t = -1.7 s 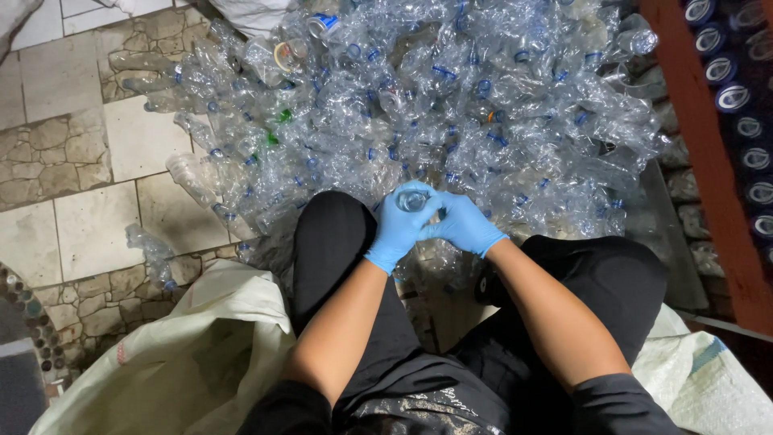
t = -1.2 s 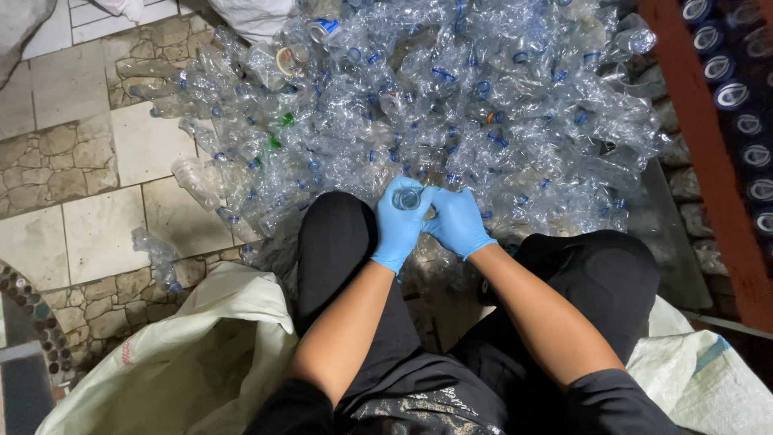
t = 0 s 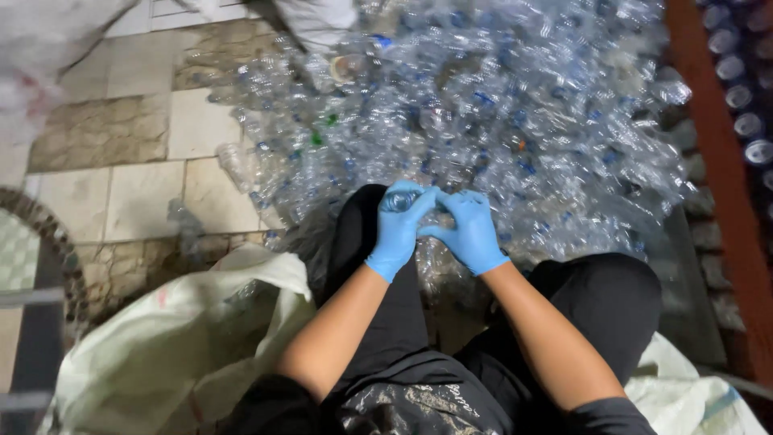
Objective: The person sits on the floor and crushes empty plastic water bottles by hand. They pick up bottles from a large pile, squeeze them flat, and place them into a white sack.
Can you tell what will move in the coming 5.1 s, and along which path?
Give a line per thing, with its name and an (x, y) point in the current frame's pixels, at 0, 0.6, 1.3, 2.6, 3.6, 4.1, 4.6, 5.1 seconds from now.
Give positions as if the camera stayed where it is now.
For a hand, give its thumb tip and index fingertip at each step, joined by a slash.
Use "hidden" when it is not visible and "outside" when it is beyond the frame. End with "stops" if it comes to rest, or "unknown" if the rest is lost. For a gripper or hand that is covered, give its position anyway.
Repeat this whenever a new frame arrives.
clear plastic bottle: (402, 202) (152, 335) hidden hidden hidden hidden hidden hidden
clear plastic bottle: hidden hidden hidden (431, 121) (519, 131) (500, 213) (486, 249) (509, 213)
left hand: (428, 192)/(418, 194) (193, 314)/(176, 314) (153, 343)/(115, 324) (442, 141)/(419, 136) (508, 173)/(504, 150) (479, 258)/(492, 235) (464, 286)/(485, 283) (489, 241)/(484, 206)
right hand: (419, 236)/(433, 196) (436, 211)/(424, 188) (459, 206)/(450, 185) (474, 228)/(482, 219) (533, 151)/(534, 113) (507, 189)/(511, 173) (506, 213)/(494, 198) (538, 180)/(542, 182)

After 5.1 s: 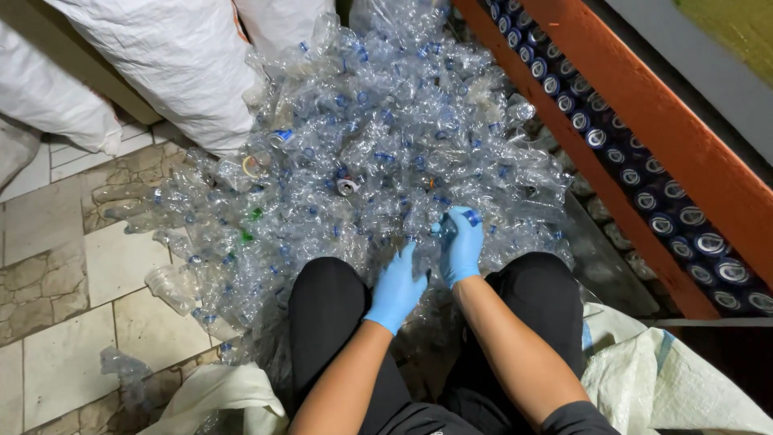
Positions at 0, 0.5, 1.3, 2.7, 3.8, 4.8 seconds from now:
clear plastic bottle: (437, 245) (434, 273) (438, 255) (428, 269) (414, 267) (448, 360)
left hand: (430, 275)/(415, 246) (427, 302)/(435, 304) (429, 286)/(421, 240) (444, 305)/(446, 293) (426, 277)/(417, 284) (475, 389)/(453, 395)
right hand: (449, 210)/(453, 210) (444, 261)/(437, 250) (451, 213)/(455, 218) (430, 248)/(427, 244) (399, 262)/(404, 251) (472, 359)/(458, 355)

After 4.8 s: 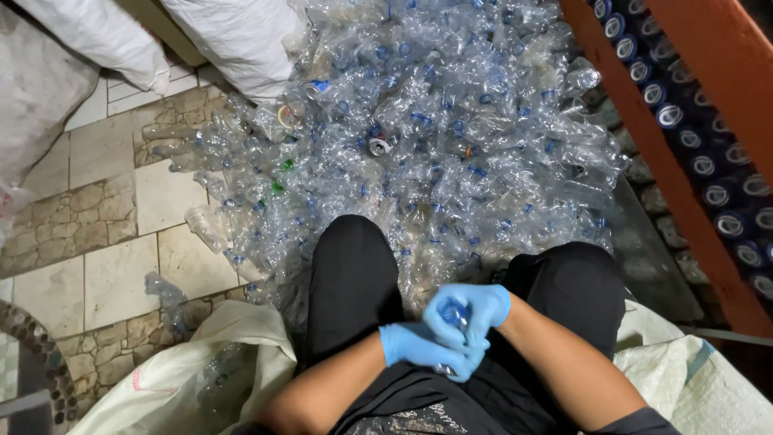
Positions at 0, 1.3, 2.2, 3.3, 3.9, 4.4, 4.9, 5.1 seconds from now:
clear plastic bottle: (451, 338) (153, 392) hidden hidden hidden hidden hidden hidden
clear plastic bottle: hidden hidden hidden (392, 113) (449, 149) (445, 227) (437, 281) (448, 258)
left hand: (474, 371)/(452, 372) (141, 419)/(130, 401) (244, 289)/(221, 257) (398, 134)/(368, 109) (438, 195)/(435, 164) (437, 260)/(433, 240) (420, 325)/(449, 326) (456, 295)/(464, 288)
right hand: (473, 342)/(460, 336) (460, 187)/(444, 189) (465, 195)/(454, 195) (424, 282)/(435, 273) (453, 191)/(481, 152) (442, 214)/(444, 200) (448, 267)/(438, 256) (455, 228)/(446, 220)

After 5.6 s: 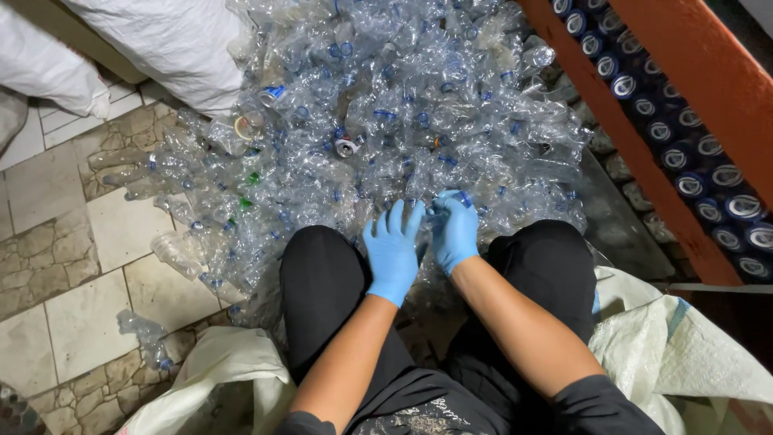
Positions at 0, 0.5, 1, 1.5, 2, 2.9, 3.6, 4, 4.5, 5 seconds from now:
clear plastic bottle: (431, 224) (424, 250) (446, 312) (471, 310) (471, 217) (432, 312) (426, 269) (317, 297) outside outside
left hand: (413, 247)/(420, 201) (430, 287)/(438, 273) (447, 353)/(446, 340) (503, 354)/(517, 344) (448, 264)/(437, 215) (428, 334)/(439, 348) (443, 311)/(427, 329) (324, 333)/(318, 322) outside outside
right hand: (436, 200)/(441, 197) (420, 249)/(403, 231) (455, 310)/(445, 311) (481, 293)/(464, 297) (467, 186)/(475, 183) (455, 311)/(440, 305) (430, 251)/(414, 240) (409, 259)/(407, 246) (438, 269)/(435, 257) (449, 282)/(444, 264)

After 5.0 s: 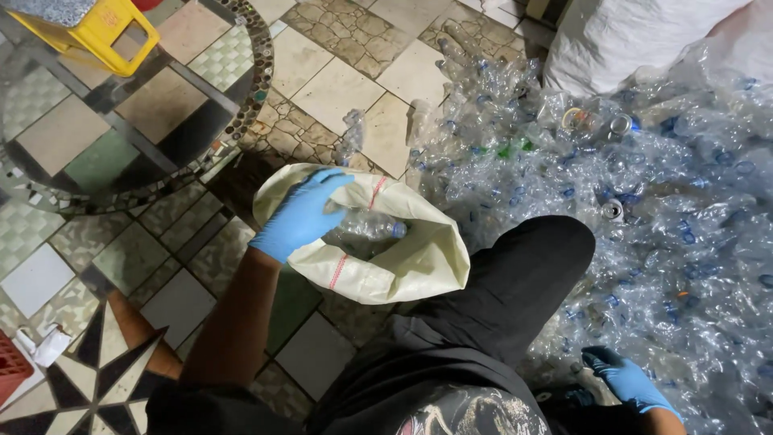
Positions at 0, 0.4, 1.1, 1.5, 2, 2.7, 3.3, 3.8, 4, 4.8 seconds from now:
clear plastic bottle: hidden hidden hidden hidden (640, 293) (658, 269) (662, 308) (671, 319) (655, 314) (639, 325)
left hand: (339, 209)/(353, 179) (385, 202)/(393, 172) (622, 309)/(626, 296) (613, 314)/(628, 281) (632, 305)/(629, 281) (638, 274)/(641, 263) (653, 329)/(658, 337) (652, 335)/(645, 294) (638, 340)/(624, 305) (601, 343)/(617, 334)
right hand: (579, 366)/(583, 352) (583, 362)/(580, 348) (586, 345)/(587, 339) (572, 337)/(581, 335) (606, 330)/(617, 330) (641, 296)/(653, 299) (704, 314)/(697, 282) (703, 307)/(714, 302) (686, 299)/(701, 297) (662, 308)/(673, 297)

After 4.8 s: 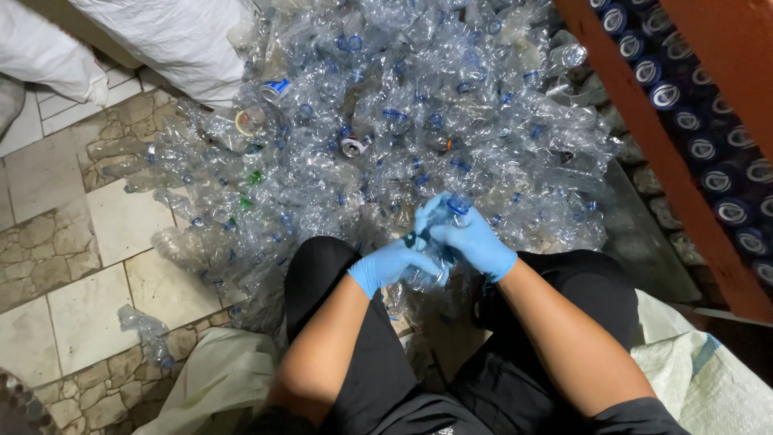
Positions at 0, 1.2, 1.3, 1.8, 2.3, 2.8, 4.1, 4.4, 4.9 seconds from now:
clear plastic bottle: (437, 244) (445, 253) (455, 268) (468, 276) (453, 225) (461, 215) (448, 265) (398, 266) outside
left hand: (441, 276)/(444, 248) (448, 283)/(457, 265) (464, 310)/(472, 303) (463, 323)/(475, 316) (475, 264)/(454, 246) (442, 244)/(455, 196) (476, 314)/(452, 317) (410, 322)/(392, 291) outside
right hand: (423, 232)/(420, 213) (427, 263)/(422, 240) (449, 281)/(435, 257) (468, 288)/(452, 269) (450, 213)/(446, 192) (456, 178)/(461, 171) (421, 273)/(406, 236) (432, 233)/(404, 216) (433, 248)/(429, 243)

